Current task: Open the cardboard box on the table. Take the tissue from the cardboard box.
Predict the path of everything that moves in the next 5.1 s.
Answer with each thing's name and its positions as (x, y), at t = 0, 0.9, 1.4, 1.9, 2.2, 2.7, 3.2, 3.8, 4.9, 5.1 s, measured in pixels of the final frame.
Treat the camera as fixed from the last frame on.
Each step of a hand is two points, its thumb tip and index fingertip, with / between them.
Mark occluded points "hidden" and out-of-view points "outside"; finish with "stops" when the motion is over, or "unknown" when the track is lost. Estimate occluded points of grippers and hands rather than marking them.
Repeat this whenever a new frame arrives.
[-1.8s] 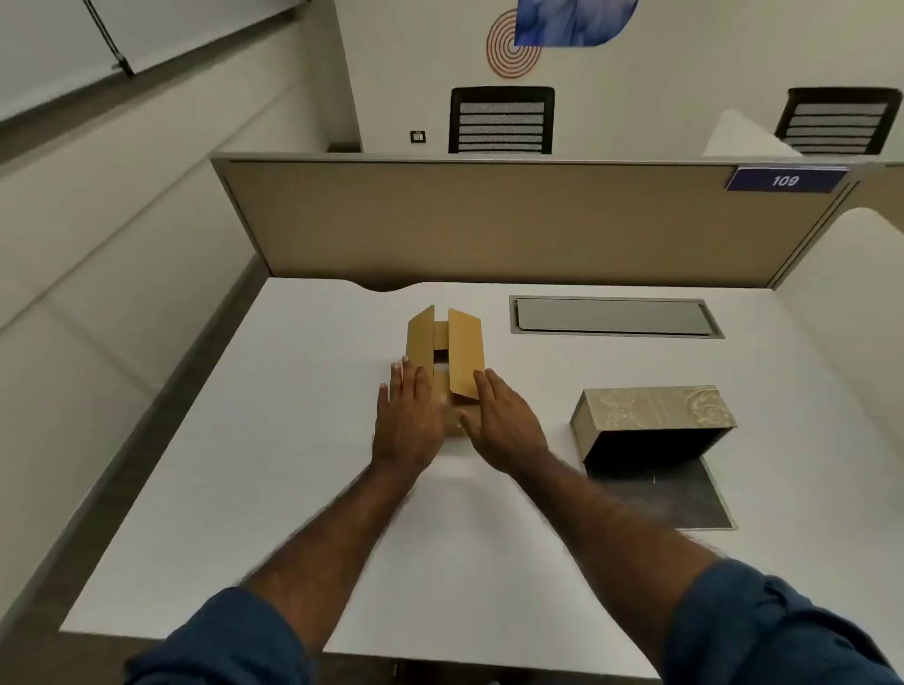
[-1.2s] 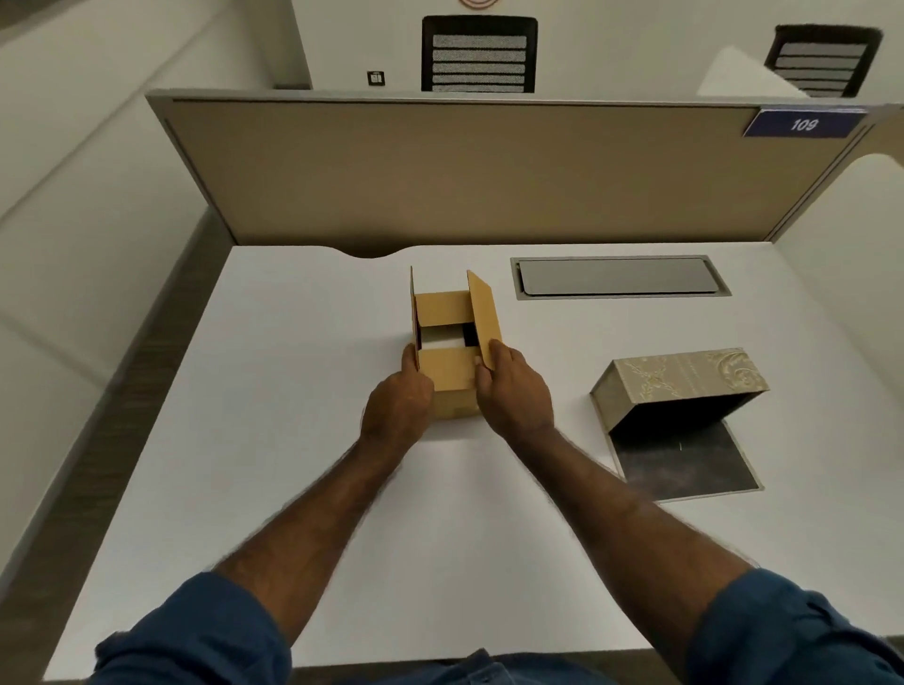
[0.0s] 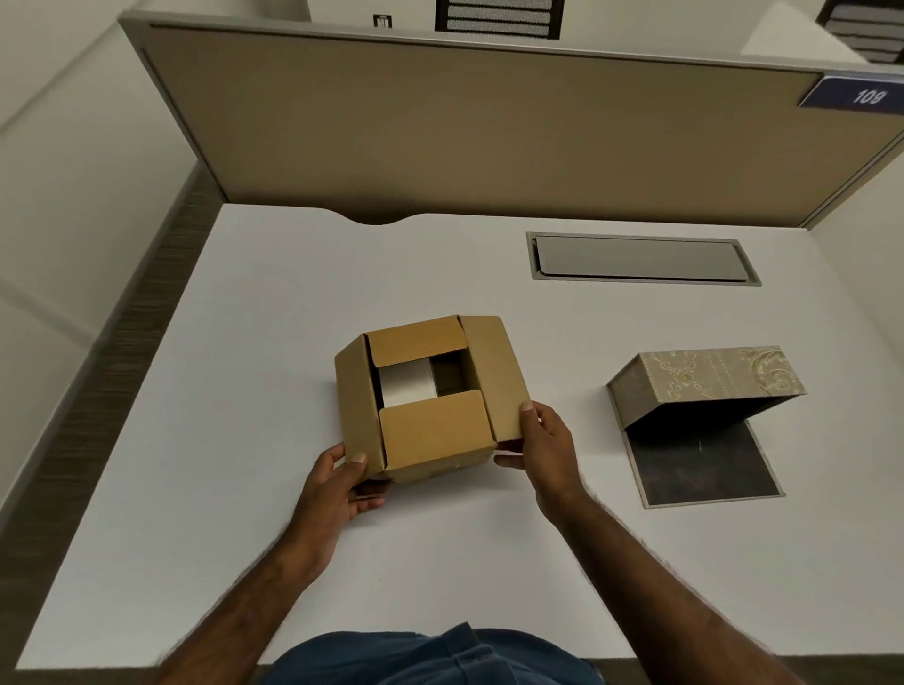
left hand: (362, 459)/(362, 445) (395, 364)/(387, 331) (370, 311)/(359, 284) (362, 343)/(360, 325) (401, 422)/(379, 368) (400, 434)/(376, 378) (402, 436)/(379, 380) (396, 435)/(373, 382) (378, 421)/(362, 381) (361, 409)/(355, 377)
right hand: (531, 404)/(519, 404) (430, 424)/(434, 395) (452, 522)/(460, 511) (469, 445)/(463, 428) (414, 389)/(443, 387) (403, 392)/(430, 399) (403, 394)/(420, 396) (398, 387)/(412, 389) (392, 376)/(403, 385) (393, 359)/(401, 367)

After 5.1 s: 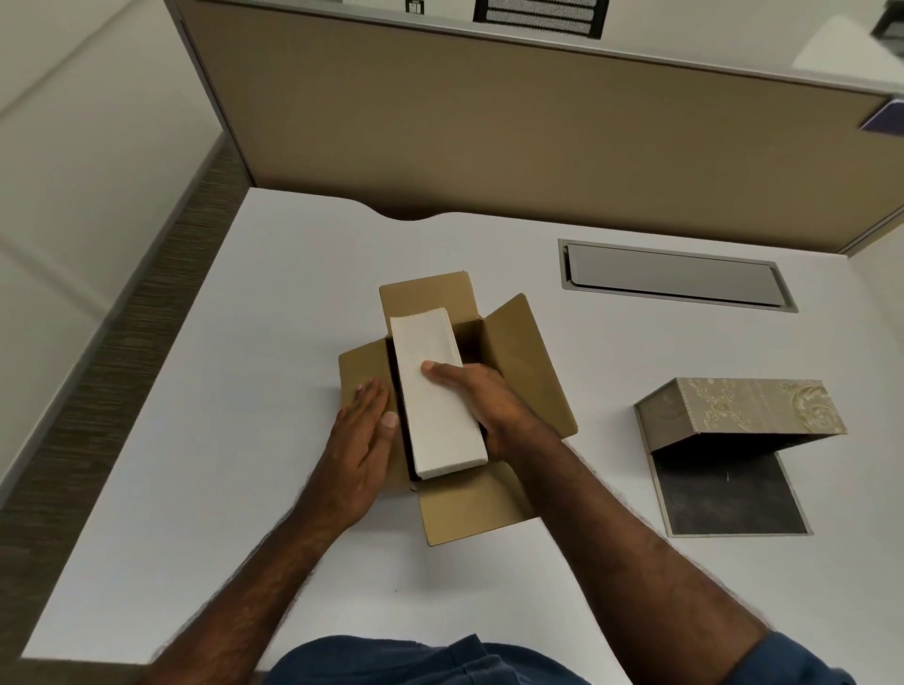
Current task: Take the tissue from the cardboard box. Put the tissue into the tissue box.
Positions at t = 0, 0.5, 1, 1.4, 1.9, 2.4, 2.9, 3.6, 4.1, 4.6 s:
brown cardboard box: (455, 407) (429, 404) stops
stack of white tissues: (436, 394) (470, 355) (606, 373) (738, 457) (796, 487) (774, 489) (779, 490) (773, 490) stops
left hand: (391, 419)/(384, 383) (444, 386)/(424, 361) (586, 432)/(555, 405) (701, 501)/(666, 463) (750, 485)/(716, 475) (721, 478)/(704, 472) (715, 468)/(693, 466) (693, 464)/(701, 493) (696, 466)/(670, 461) (693, 461)/(672, 467)
right hand: (426, 368)/(430, 375) (468, 326)/(463, 335) (614, 345)/(592, 344) (786, 381)/(742, 375) (842, 464)/(811, 455) (815, 475)/(797, 477) (818, 469)/(825, 488) (830, 486)/(804, 481) (826, 487)/(807, 481) (826, 482)/(824, 489)

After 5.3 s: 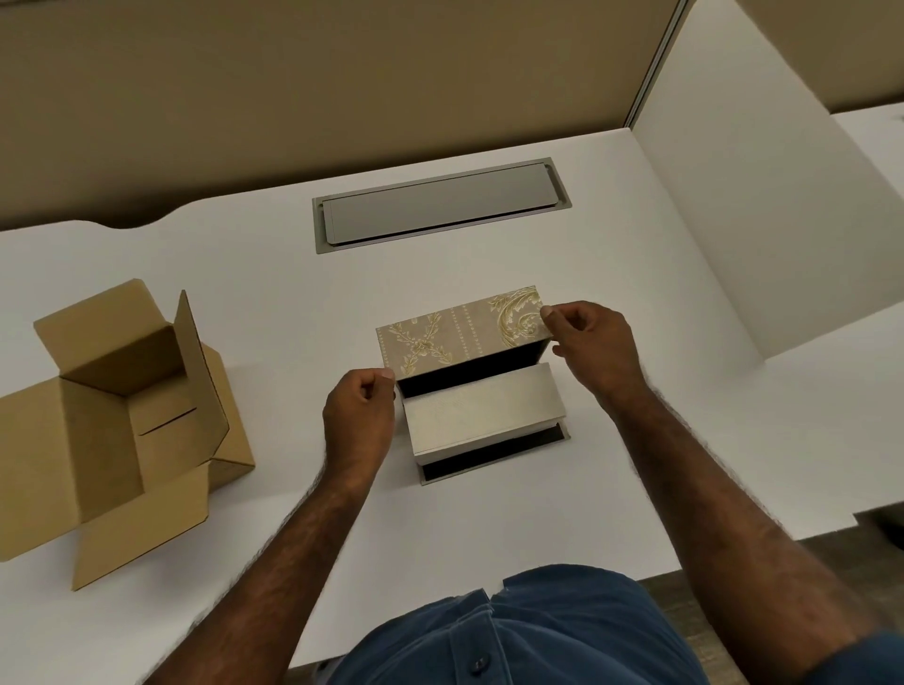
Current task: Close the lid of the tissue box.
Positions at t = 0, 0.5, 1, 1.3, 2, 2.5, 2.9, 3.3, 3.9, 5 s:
stack of white tissues: (483, 412) (483, 412) (485, 417) (482, 413) (484, 411) (484, 417) (487, 428) (489, 435) hidden (486, 399)
beige patterned tissue box with hinged lid: (470, 369) (474, 380) (474, 378) (470, 370) (468, 368) (473, 384) (477, 390) (479, 395) (485, 403) (486, 404)
left hand: (385, 369)/(392, 376) (394, 402)/(395, 403) (454, 463)/(403, 413) (458, 467)/(403, 405) (438, 454)/(418, 410) (440, 455)/(421, 417) (443, 458)/(422, 420) (444, 459)/(427, 435) (441, 467)/(411, 443) (426, 467)/(418, 449)
right hand: (547, 306)/(543, 318) (555, 345)/(558, 344) (555, 366)/(565, 361) (541, 353)/(550, 352) (533, 317)/(537, 314) (544, 354)/(553, 348) (547, 367)/(562, 364) (554, 387)/(569, 383) (561, 423)/(583, 419) (528, 428)/(542, 374)

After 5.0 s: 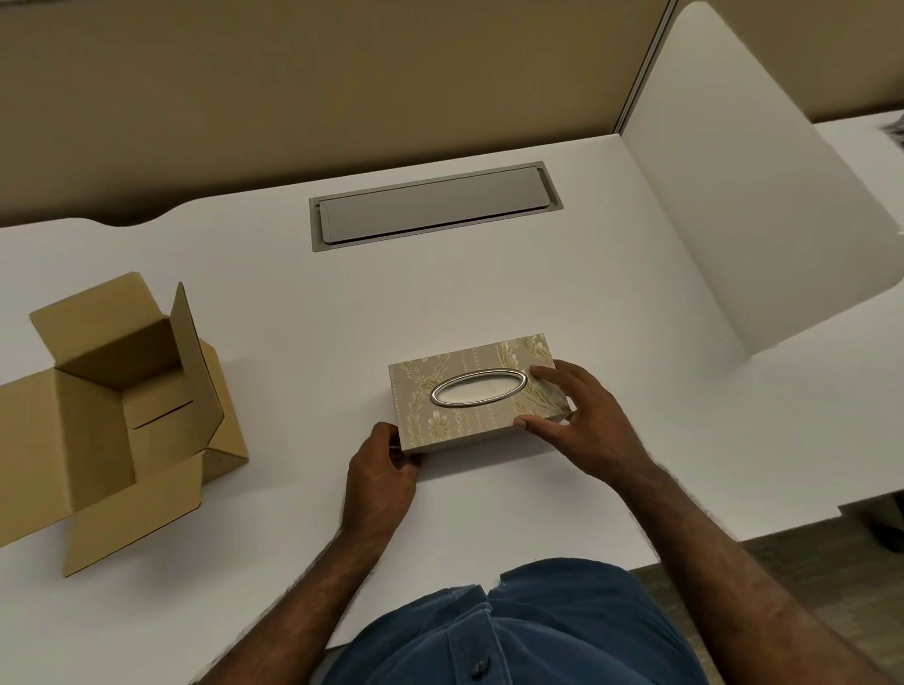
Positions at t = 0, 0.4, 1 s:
stack of white tissues: (479, 390) (472, 370) (466, 321)
beige patterned tissue box with hinged lid: (479, 395) (473, 377) (466, 330)
left hand: (420, 458)/(411, 440) (427, 429)/(385, 376) (417, 374)/(391, 327)
right hand: (519, 418)/(534, 366) (507, 396)/(523, 350) (496, 349)/(515, 310)

